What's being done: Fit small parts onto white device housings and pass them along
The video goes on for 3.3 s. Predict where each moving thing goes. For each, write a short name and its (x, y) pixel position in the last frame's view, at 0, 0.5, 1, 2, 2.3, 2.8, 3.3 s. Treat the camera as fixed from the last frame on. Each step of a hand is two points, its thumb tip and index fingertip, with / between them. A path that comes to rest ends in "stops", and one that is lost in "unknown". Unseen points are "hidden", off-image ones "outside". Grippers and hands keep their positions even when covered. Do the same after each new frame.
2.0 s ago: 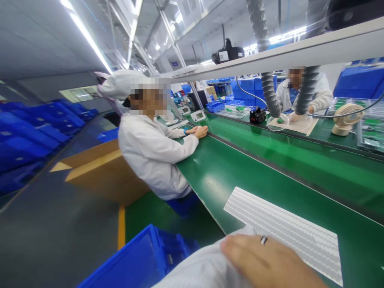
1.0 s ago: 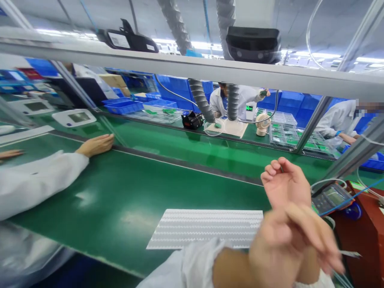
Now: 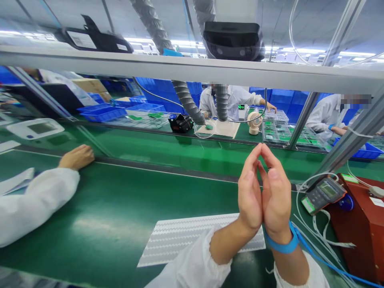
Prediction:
right hand: (269, 170)/(264, 149) (262, 171)/(263, 144) (257, 177)/(263, 143) (261, 195)/(264, 156) (262, 193)/(259, 172) (268, 205)/(250, 200) (284, 213)/(264, 241)

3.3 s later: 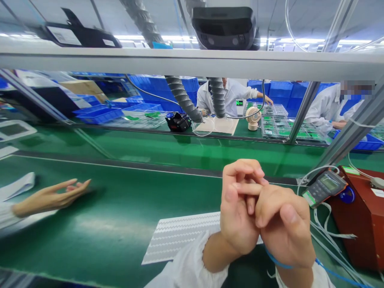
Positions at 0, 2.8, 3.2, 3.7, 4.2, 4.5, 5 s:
left hand: (228, 178)/(253, 176) (285, 218)/(301, 208) (289, 235)/(291, 216) (289, 210)/(287, 193) (292, 191)/(280, 182) (288, 176)/(283, 170) (278, 209)/(285, 188)
right hand: (282, 209)/(261, 239) (359, 219)/(314, 204) (333, 189)/(294, 191) (326, 184)/(285, 166) (316, 233)/(280, 191) (266, 209)/(271, 187) (348, 189)/(313, 218)

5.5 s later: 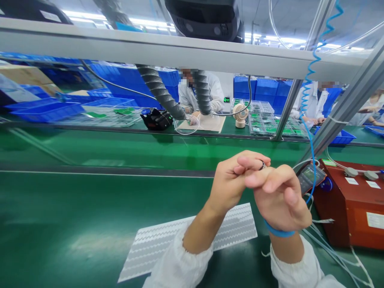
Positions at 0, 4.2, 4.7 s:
left hand: (268, 165)/(268, 167) (269, 213)/(291, 225) (259, 213)/(287, 218)
right hand: (291, 195)/(269, 194) (251, 229)/(239, 255) (248, 222)/(243, 252)

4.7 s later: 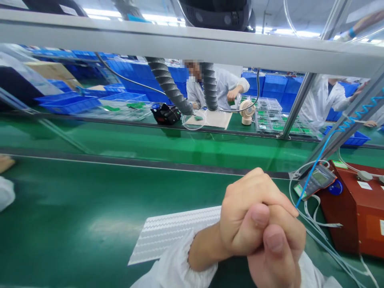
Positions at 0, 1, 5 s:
left hand: (268, 215)/(296, 221) (280, 205)/(295, 215) unknown
right hand: (255, 223)/(248, 253) (258, 217)/(244, 244) unknown

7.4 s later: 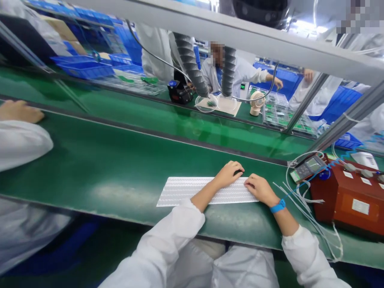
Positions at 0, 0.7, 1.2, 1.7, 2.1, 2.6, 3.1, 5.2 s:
left hand: (242, 173)/(244, 173) (241, 173)/(243, 173) (240, 173)/(241, 173) (241, 172)/(243, 173) (241, 172)/(243, 173) (247, 156)/(249, 156) (252, 137)/(266, 118) (245, 125)/(272, 138)
right hand: (246, 185)/(244, 186) (244, 186)/(243, 186) (243, 187)/(242, 185) (244, 187)/(243, 187) (246, 189)/(242, 190) (249, 168)/(245, 164) (274, 139)/(269, 117) (262, 133)/(269, 108)

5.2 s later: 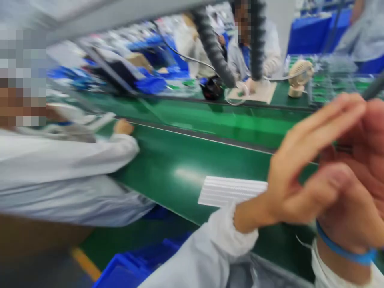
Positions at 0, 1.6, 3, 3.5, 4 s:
white device housing: outside outside outside (309, 197) (303, 203)
left hand: (304, 145)/(354, 151) (281, 169)/(285, 170) (355, 125)/(350, 116) (293, 169)/(289, 155) (298, 187)/(298, 174)
right hand: (349, 159)/outside (288, 198)/(285, 196) (289, 208)/(285, 205) (317, 210)/(315, 210) (309, 180)/(310, 183)

